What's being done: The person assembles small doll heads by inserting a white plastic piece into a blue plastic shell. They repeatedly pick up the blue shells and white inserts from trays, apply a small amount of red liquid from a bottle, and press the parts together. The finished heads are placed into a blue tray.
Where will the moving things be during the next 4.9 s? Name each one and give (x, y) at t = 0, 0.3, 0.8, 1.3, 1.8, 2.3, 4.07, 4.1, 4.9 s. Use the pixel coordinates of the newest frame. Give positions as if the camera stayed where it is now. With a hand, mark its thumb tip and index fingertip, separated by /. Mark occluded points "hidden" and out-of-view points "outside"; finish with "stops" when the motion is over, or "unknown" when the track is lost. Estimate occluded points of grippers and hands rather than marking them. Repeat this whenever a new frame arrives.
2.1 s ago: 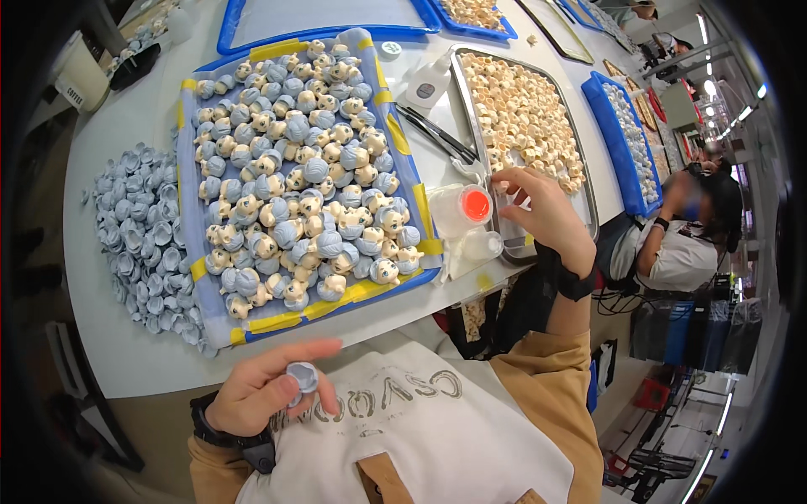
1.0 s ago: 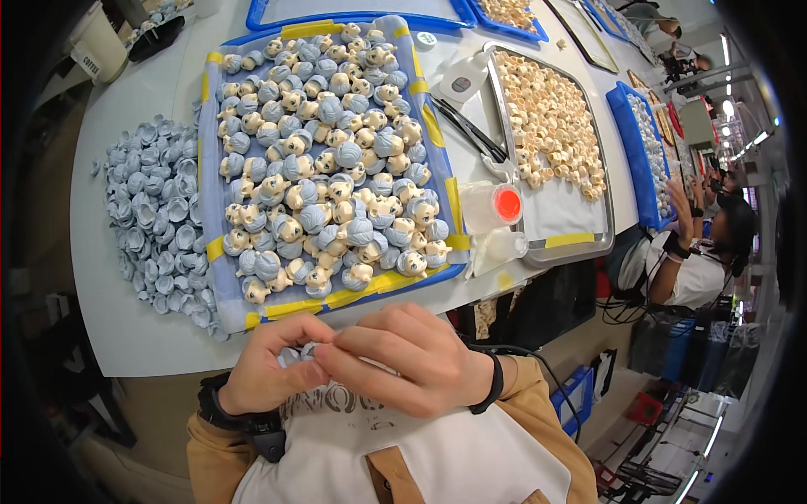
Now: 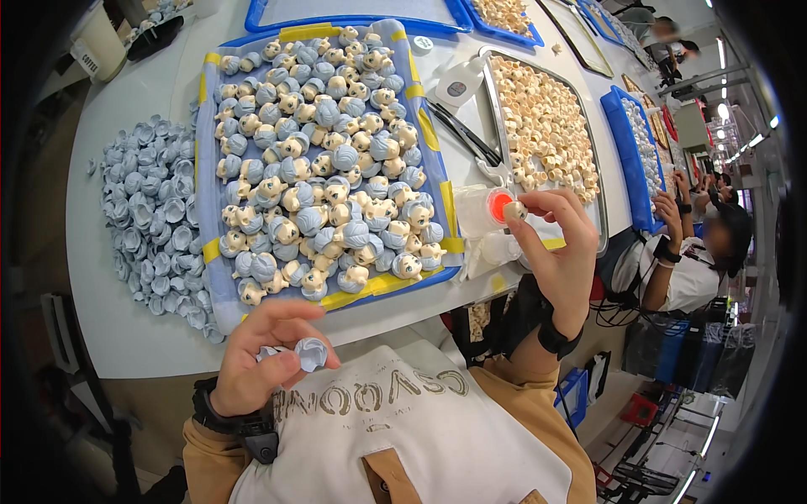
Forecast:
cream doll face piece: (514, 212) (520, 236) (344, 362) (333, 360) hidden hidden hidden hidden hidden
light blue hair shell: (310, 354) (317, 347) (326, 365) (328, 372) hidden hidden hidden hidden hidden
cream doll face piece: hidden hidden hidden hidden hidden (544, 186) (513, 210) (513, 210) (323, 369)
light blue hair shell: (270, 355) (275, 354) (274, 363) (278, 369) (260, 358) (322, 372) (312, 353) (312, 351) (308, 361)
light blue hair shell: hidden hidden hidden hidden hidden (295, 370) (280, 355) stops
left hand: (297, 357)/(318, 313) (316, 370)/(319, 320) (332, 387)/(323, 345) (303, 369)/(302, 304) (238, 353)/(285, 347) (309, 374)/(342, 350) (312, 385)/(318, 327) (311, 384)/(318, 327) (328, 392)/(308, 339)
right hand: (518, 219)/(529, 199) (509, 256)/(525, 235) (359, 380)/(354, 345) (333, 376)/(342, 337) (389, 318)/(383, 265) (545, 198)/(548, 179) (518, 221)/(523, 201) (519, 222)/(524, 202) (350, 381)/(329, 348)

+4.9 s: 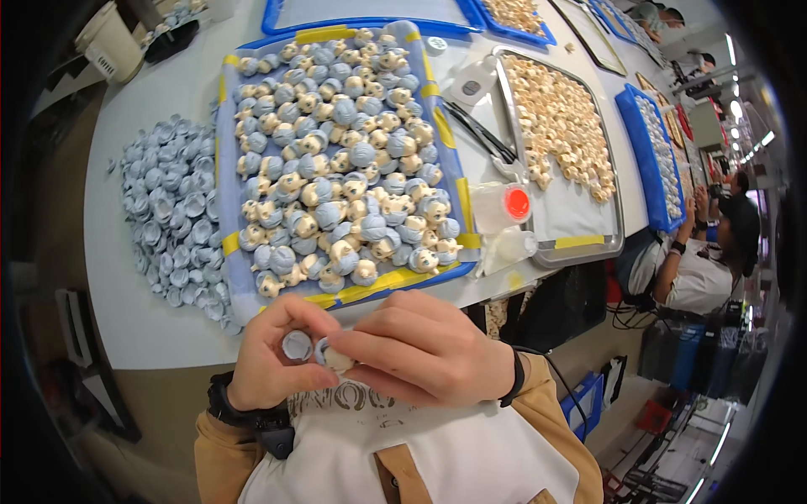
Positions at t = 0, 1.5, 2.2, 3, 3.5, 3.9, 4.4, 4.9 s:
cream doll face piece: hidden hidden hidden (560, 193) (343, 369) (532, 202) (533, 212) (372, 350)
light blue hair shell: (296, 344) (291, 346) (287, 339) (342, 352) (342, 355) (341, 357) (341, 340) (351, 342)
left hand: (342, 383)/(325, 329) (296, 344)/(297, 325) (258, 333)/(298, 314) (329, 374)/(349, 329) (337, 387)/(351, 358) (328, 366)/(351, 336) (324, 355)/(339, 313) (340, 358)/(345, 316)
right hand: (365, 372)/(345, 336) (337, 357)/(351, 322) (346, 289)/(313, 247) (561, 206)/(562, 189) (372, 385)/(372, 368) (541, 212)/(550, 196) (538, 221)/(550, 209) (391, 356)/(394, 337)

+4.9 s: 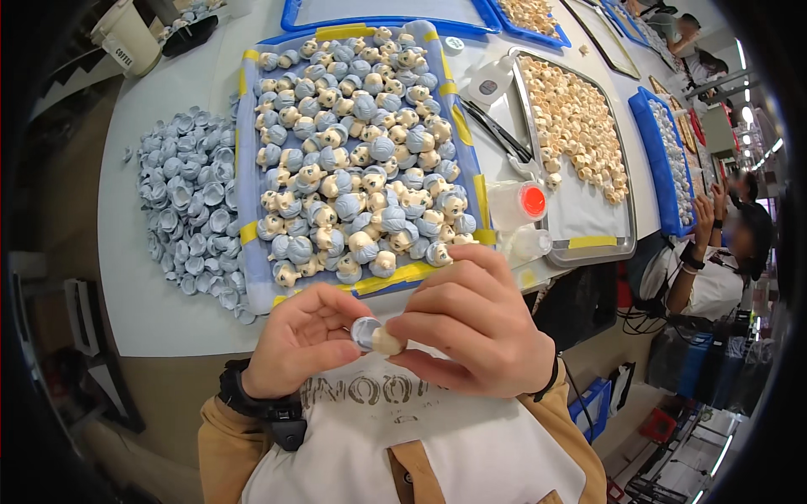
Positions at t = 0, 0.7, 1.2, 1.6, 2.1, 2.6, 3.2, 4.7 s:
cream doll face piece: (387, 340) (363, 329) (345, 291) hidden hidden hidden hidden hidden
light blue hair shell: (366, 333) (348, 333) (335, 299) hidden hidden hidden hidden hidden
cream doll face piece: hidden hidden hidden hidden hidden hidden (601, 176) (565, 203)
light blue hair shell: hidden hidden hidden hidden hidden (151, 143) (249, 331) (330, 337)
light blue hair shell: hidden hidden hidden hidden hidden hidden (243, 365) (322, 354)
light blue hair shell: hidden hidden hidden hidden hidden hidden (222, 371) (307, 367)
left hand: (354, 349)/(360, 307) (338, 310)/(354, 266) (281, 315)/(311, 287) (127, 308)/(99, 261) (148, 176)/(154, 122) (155, 150)/(156, 143) (236, 329)/(266, 312) (312, 332)/(349, 319)
right hand: (406, 347)/(409, 327) (369, 355)/(367, 310) (347, 305)/(351, 271) (357, 257)/(338, 188) (422, 299)/(419, 229) (429, 310)/(424, 253) (606, 185)/(607, 174) (564, 219)/(576, 198)

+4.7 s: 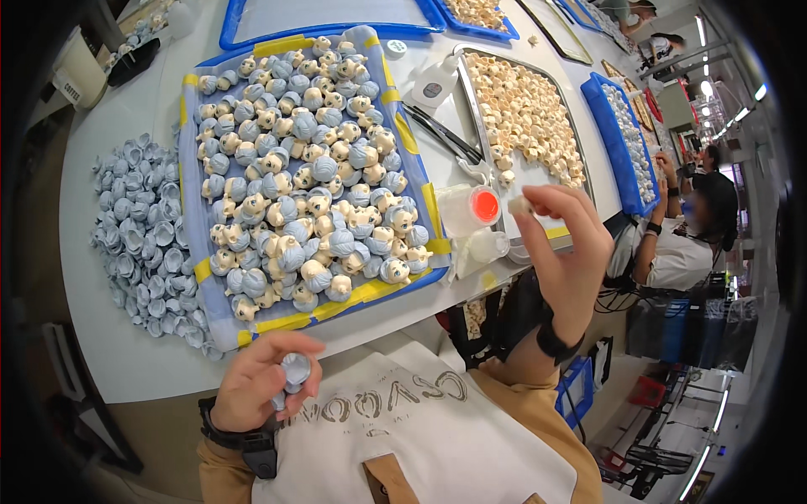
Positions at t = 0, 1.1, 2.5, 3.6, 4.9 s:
small clear plastic cup: (489, 246) (489, 246) (489, 246) (489, 246) (505, 222)
cream doll face piece: (518, 205) (351, 379) (300, 392) hidden hidden
light blue hair shell: (295, 368) (320, 363) (292, 396) hidden hidden
light blue hair shell: (290, 386) (292, 364) hidden (225, 349) (238, 347)
light blue hair shell: (279, 401) (276, 380) hidden hidden (248, 380)
left hand: (276, 367)/(311, 346) (318, 388)/(315, 341) (286, 388)/(273, 311) (189, 329)/(237, 341) (205, 334)/(249, 333)
right hand: (518, 222)/(529, 200) (364, 386)/(362, 364) (316, 408)/(324, 370) (493, 269)/(519, 246) (496, 235)/(509, 210)

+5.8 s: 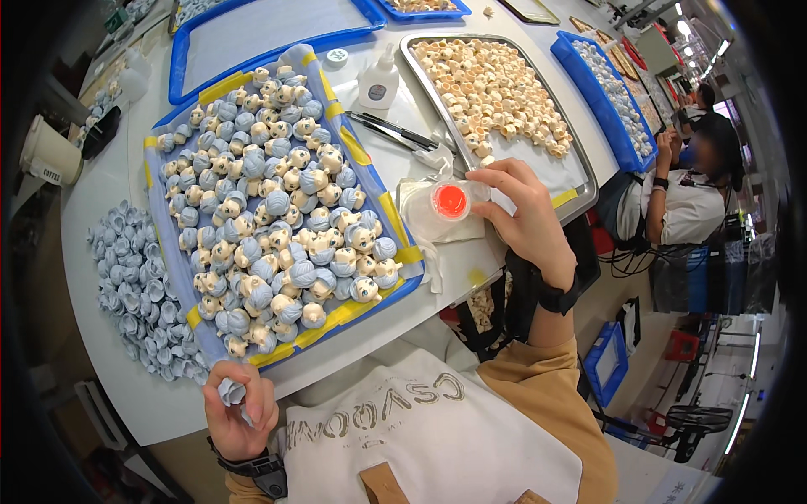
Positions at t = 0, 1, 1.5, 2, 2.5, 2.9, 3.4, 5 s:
cream doll face piece: hidden (498, 164) (306, 441) (391, 317) (468, 192) (510, 182) (504, 198) (524, 195)
light blue hair shell: (231, 392) (272, 399) (277, 402) (282, 405) (288, 408) (290, 411) hidden hidden
light blue hair shell: (247, 417) (263, 432) hidden hidden hidden hidden hidden hidden
left hand: (196, 382)/(242, 380) (245, 395)/(288, 384) (290, 438)/(320, 415) (288, 400)/(327, 393) (259, 401)/(306, 388) (272, 413)/(299, 393) (259, 425)/(282, 408) (229, 428)/(277, 417)
right hand: (480, 205)/(476, 177) (500, 171)/(503, 158) (333, 431)/(298, 418) (336, 414)/(301, 392) (476, 197)/(475, 175) (517, 191)/(518, 166) (507, 214)/(507, 182) (525, 185)/(521, 187)

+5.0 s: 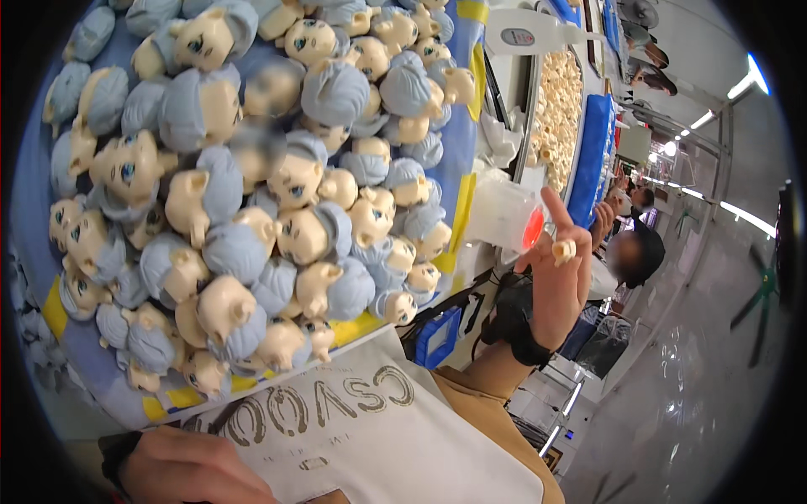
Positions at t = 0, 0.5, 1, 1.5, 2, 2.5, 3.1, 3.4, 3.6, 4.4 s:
clear cup with red cap: (511, 217) (510, 205) (514, 212) (511, 212) (504, 211) (518, 222) (532, 231) stops
small clear plastic cup: hidden hidden hidden hidden (505, 237) (516, 249) (515, 263) stops
cream doll face piece: (564, 251) (559, 209) (556, 218) (548, 242) (536, 260) (520, 288) (505, 303) (506, 299) (510, 292) (509, 309)
light blue hair shell: hidden outside outside outside outside outside outside outside outside (449, 455)
left hand: outside outside outside outside/(254, 502) outside/(252, 497) outside/(211, 482) outside outside outside/(371, 493) (482, 486)/(446, 436)
right hand: (578, 250)/(558, 236) (579, 209)/(554, 194) (575, 224)/(555, 203) (567, 246)/(545, 229) (550, 272)/(534, 242) (530, 295)/(518, 273) (511, 314)/(502, 287) (504, 313)/(507, 287) (505, 307)/(513, 280) (511, 327)/(508, 292)

